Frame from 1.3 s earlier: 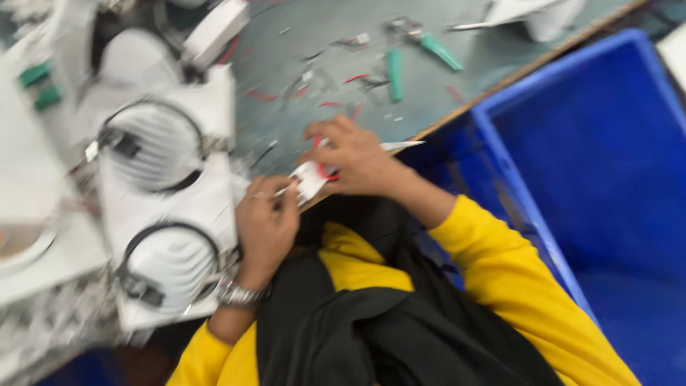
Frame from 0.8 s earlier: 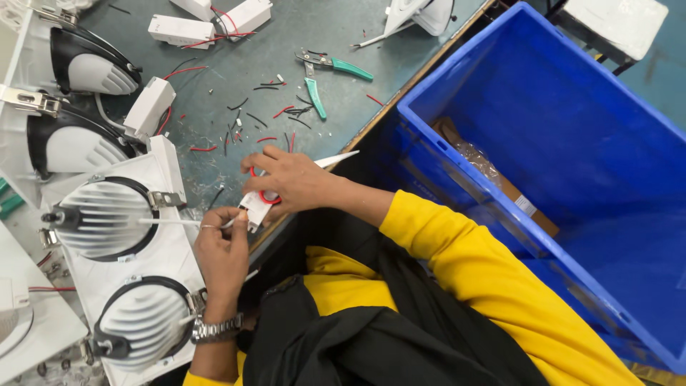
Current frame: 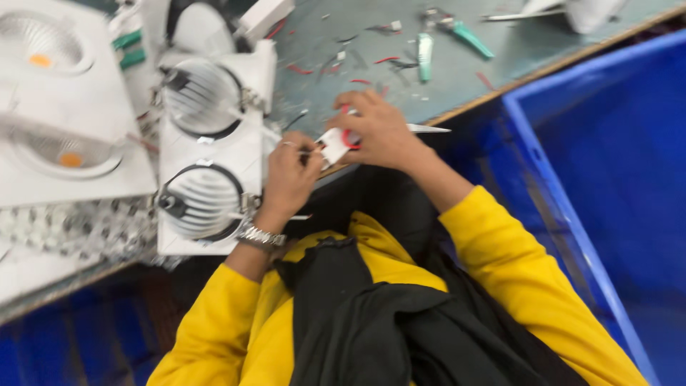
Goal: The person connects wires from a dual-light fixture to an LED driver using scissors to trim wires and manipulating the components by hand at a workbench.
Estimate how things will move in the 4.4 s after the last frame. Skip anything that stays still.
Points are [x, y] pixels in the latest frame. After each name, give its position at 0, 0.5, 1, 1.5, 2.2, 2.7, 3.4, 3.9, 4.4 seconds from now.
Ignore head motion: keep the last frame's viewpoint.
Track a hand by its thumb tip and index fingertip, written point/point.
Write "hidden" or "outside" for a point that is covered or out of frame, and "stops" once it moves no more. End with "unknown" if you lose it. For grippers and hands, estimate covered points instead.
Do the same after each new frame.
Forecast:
white LED driver: [339, 142] [350, 147] [350, 151] [348, 152] [342, 148] stops
red-handled scissors: [379, 128] [378, 125] [379, 128] [379, 128] [373, 126] [432, 103] [411, 109] [323, 118] [315, 122]
white fixture cable: [268, 132] [267, 136] [271, 140] [269, 141] [263, 138] [262, 144] stops
left hand: [317, 150]/[311, 149] [324, 161]/[314, 159] [325, 164]/[315, 162] [323, 164]/[316, 161] [305, 169]/[305, 163] [298, 173]/[298, 160] stops
right hand: [344, 157]/[332, 126] [338, 158]/[331, 128] [339, 161]/[332, 133] [340, 164]/[331, 134] [343, 166]/[325, 120] [486, 114]/[447, 61] [493, 103]/[422, 74] [385, 91]/[333, 82] [371, 100]/[324, 97]

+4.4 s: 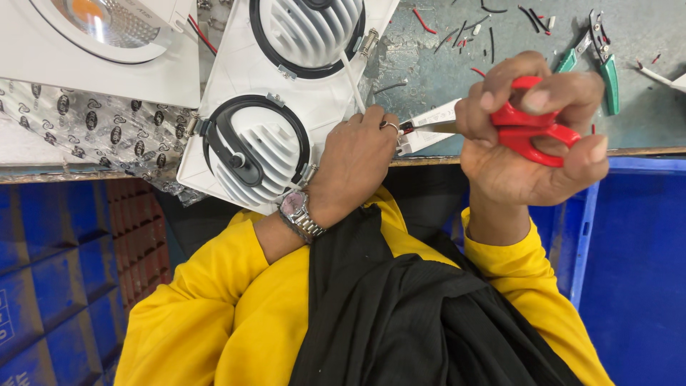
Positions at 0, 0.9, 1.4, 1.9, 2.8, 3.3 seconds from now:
white LED driver: [433, 125] [433, 125] [433, 125] [439, 124] [448, 79] [446, 77]
red-handled scissors: [496, 124] [491, 130] [520, 118] [471, 163] [468, 119] [463, 109]
white fixture cable: [355, 89] [358, 92] [362, 86] [363, 84] [388, 83] [388, 83]
white fixture cable: [295, 187] [295, 187] [295, 187] [295, 187] [308, 179] [347, 165]
left hand: [383, 142]/[385, 130] [390, 152]/[394, 145] [392, 144]/[398, 140] [394, 141]/[399, 130] [366, 193]/[375, 180] [392, 180]/[393, 172]
right hand: [615, 146]/[534, 101] [610, 162]/[524, 118] [650, 145]/[573, 92] [437, 157]/[445, 121] [431, 106]/[453, 86] [436, 101]/[457, 79]

